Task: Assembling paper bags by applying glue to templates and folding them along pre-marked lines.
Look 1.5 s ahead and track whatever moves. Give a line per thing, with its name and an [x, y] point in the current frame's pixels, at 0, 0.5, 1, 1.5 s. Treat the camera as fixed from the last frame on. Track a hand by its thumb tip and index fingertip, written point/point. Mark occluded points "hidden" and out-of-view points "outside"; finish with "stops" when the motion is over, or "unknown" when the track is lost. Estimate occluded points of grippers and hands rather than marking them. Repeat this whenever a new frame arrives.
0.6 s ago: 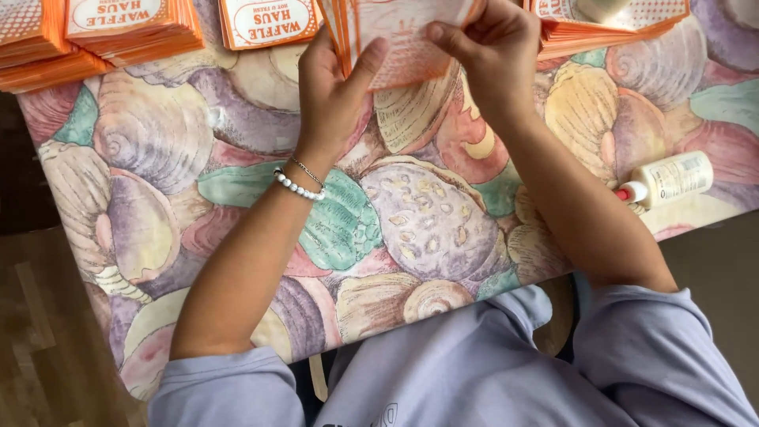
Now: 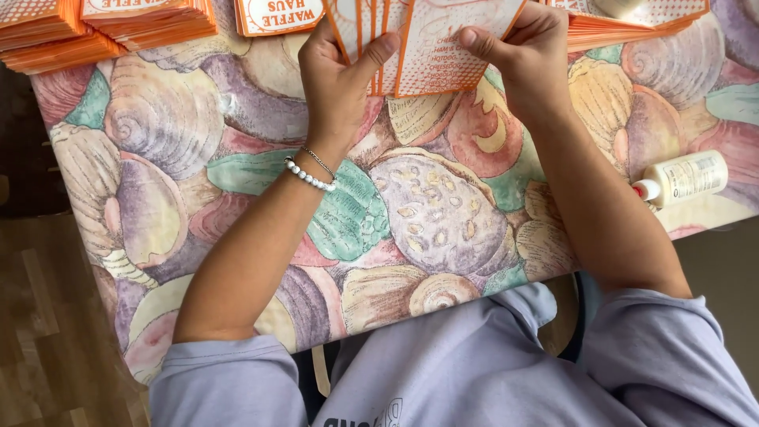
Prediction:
bunch of orange and white Waffle Haus paper bag templates: [425, 38] [427, 56] [454, 77] [487, 122]
left hand: [396, 34]/[376, 27] [428, 78]/[419, 56] [433, 101]/[431, 77] [468, 151]/[466, 117]
right hand: [459, 36]/[465, 29] [443, 90]/[450, 33] [454, 105]/[462, 71] [519, 125]/[557, 83]

